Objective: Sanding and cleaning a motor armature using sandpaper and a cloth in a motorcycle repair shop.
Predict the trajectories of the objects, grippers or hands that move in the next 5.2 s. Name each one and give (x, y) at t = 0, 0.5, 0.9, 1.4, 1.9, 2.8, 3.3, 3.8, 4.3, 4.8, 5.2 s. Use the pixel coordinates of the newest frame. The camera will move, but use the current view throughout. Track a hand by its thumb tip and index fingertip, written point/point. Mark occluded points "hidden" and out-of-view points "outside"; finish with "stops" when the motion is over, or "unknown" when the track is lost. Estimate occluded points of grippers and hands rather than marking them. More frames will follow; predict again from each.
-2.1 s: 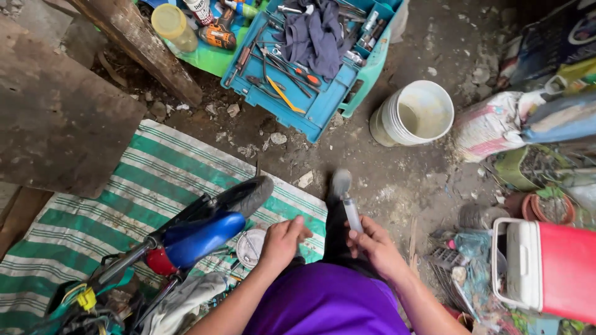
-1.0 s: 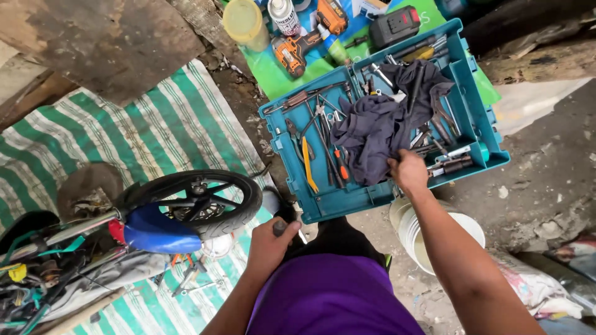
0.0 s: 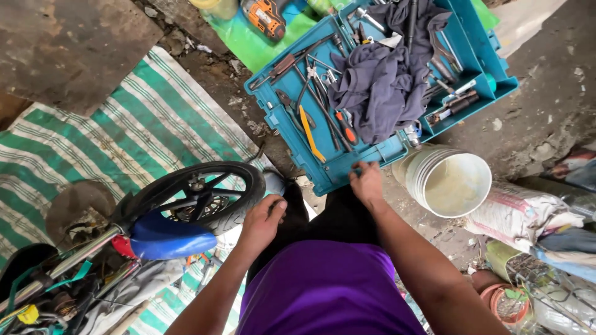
gray plastic syringe: (277, 207) (306, 219) (325, 223) (289, 267) (265, 285) (260, 296) (252, 296) (250, 307) outside outside outside
large purple-gray cloth: (377, 91) (378, 87) outside (366, 110) stops
small orange-handled screwdriver: hidden hidden hidden hidden hidden hidden (207, 227) (227, 259) (266, 321) (304, 294) outside
left hand: (282, 202)/(285, 206) (314, 208)/(313, 206) (334, 217)/(333, 213) (298, 262)/(297, 251) (270, 291)/(264, 275) (251, 295)/(256, 291) (247, 292)/(255, 297) (246, 306)/(246, 300) (250, 334)/(253, 333) (240, 329)/(257, 329) outside
right hand: (349, 173)/(352, 166) (401, 87)/(399, 81) outside (379, 198)/(374, 183) (339, 251)/(333, 242) (216, 255)/(216, 256) (201, 227)/(205, 226) (233, 278)/(235, 277) (270, 326)/(275, 325) (275, 291)/(282, 295) outside

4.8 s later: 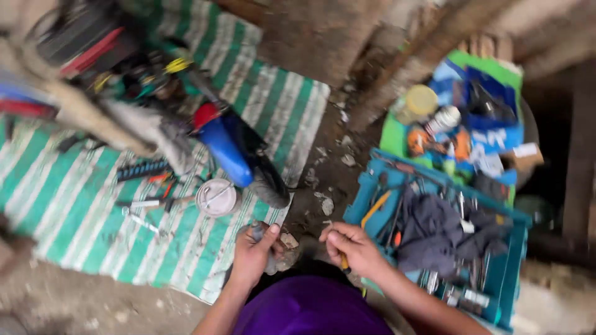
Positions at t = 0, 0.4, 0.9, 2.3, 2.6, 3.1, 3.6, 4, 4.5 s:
gray plastic syringe: (260, 236) (346, 237) (372, 250) (509, 277) (520, 274) (519, 272) (519, 285) (525, 294) (520, 293)
large purple-gray cloth: (430, 233) (430, 233) (430, 233) (522, 257) (517, 266) (509, 262) (530, 272) (533, 269) (529, 266)
small orange-handled screwdriver: (343, 258) (364, 288) (385, 278) (540, 334) outside hidden hidden hidden hidden
left hand: (277, 226)/(278, 242) (371, 250)/(371, 243) (395, 266)/(374, 254) (523, 300)/(529, 302) (533, 298)/(528, 298) (531, 292)/(529, 291) (521, 297)/(523, 286) (529, 309)/(535, 297) (524, 309)/(530, 298)
right hand: (328, 234)/(322, 243) (365, 264)/(349, 265) (392, 278)/(381, 282) (522, 312)/(516, 302) (532, 324)/(511, 308) (500, 302)/(482, 307) (542, 315)/(509, 298) (541, 324)/(517, 309) (529, 319)/(517, 311)

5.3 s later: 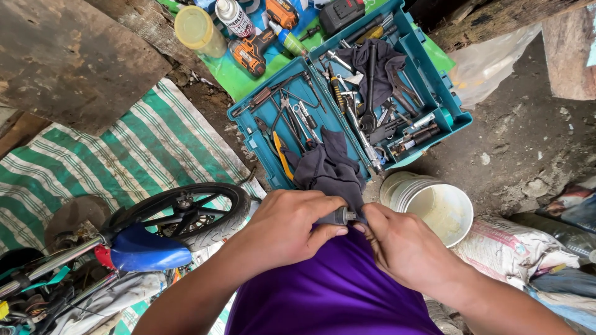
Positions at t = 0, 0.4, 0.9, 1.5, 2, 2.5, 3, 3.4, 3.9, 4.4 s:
gray plastic syringe: (335, 216) (339, 210) (335, 212) (328, 213) (330, 210) (324, 208) (322, 204) (321, 200) (306, 189) (292, 179)
left hand: (345, 230)/(343, 204) (337, 211)/(344, 195) (335, 217)/(339, 200) (327, 213)/(330, 203) (325, 203)/(335, 195) (329, 214)/(330, 196) (326, 209)/(326, 195) (320, 196)/(323, 194) (317, 185)/(323, 184) (322, 182)/(332, 171)
right hand: (358, 229)/(371, 229) (354, 228)/(358, 222) (354, 228)/(355, 222) (350, 227)/(352, 226) (348, 226)/(349, 224) (345, 223)/(349, 222) (342, 221)/(351, 223) (339, 213)/(349, 226) (338, 212)/(347, 223) (337, 208)/(348, 224)

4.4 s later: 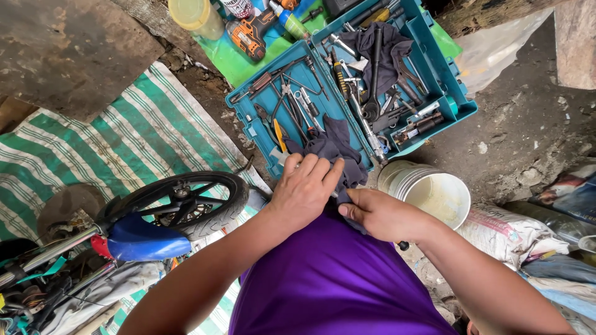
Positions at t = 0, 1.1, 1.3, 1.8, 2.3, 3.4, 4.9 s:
gray plastic syringe: (300, 169) (324, 206) (322, 209) (260, 136) (226, 158) (323, 204) (291, 193)
large purple-gray cloth: (335, 154) (332, 156) (329, 156) (329, 175) (330, 175) (333, 182) (315, 157)
small orange-handled screwdriver: (401, 244) (387, 252) (387, 251) (389, 250) (390, 249) hidden (385, 217)
left hand: (331, 173)/(341, 161) (364, 202)/(352, 174) (356, 197)/(346, 178) (283, 128)/(276, 112) (250, 161)/(239, 147) (325, 206)/(337, 196) (300, 199)/(307, 182)
right hand: (344, 199)/(356, 215) (363, 215)/(347, 217) (358, 215)/(346, 219) (361, 232)/(369, 246) (363, 216)/(352, 223) (352, 232)/(348, 234) (377, 205)/(360, 190)

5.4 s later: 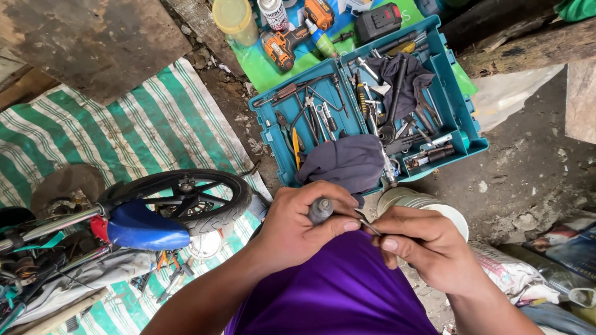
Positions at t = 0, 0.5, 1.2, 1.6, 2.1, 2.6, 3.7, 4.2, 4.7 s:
gray plastic syringe: (320, 209) (326, 250) (326, 246) (326, 232) (328, 222) (328, 215) (301, 178) (345, 180) (368, 252)
small orange-handled screwdriver: (376, 233) (362, 251) (359, 250) (355, 238) (361, 233) (363, 228) (374, 194) (368, 162) (368, 162)
left hand: (358, 222)/(352, 205) (357, 273)/(325, 254) (354, 251)/(321, 244) (351, 227)/(325, 229) (335, 225)/(333, 215) (339, 206)/(331, 206) (328, 183)/(327, 170) (358, 178)/(360, 166) (383, 251)/(390, 236)
right hand: (387, 241)/(369, 232) (388, 268)/(364, 247) (386, 268)/(366, 241) (377, 261)/(362, 233) (383, 252)/(367, 227) (384, 248)/(369, 221) (376, 194)/(370, 190) (389, 314)/(386, 317) outside

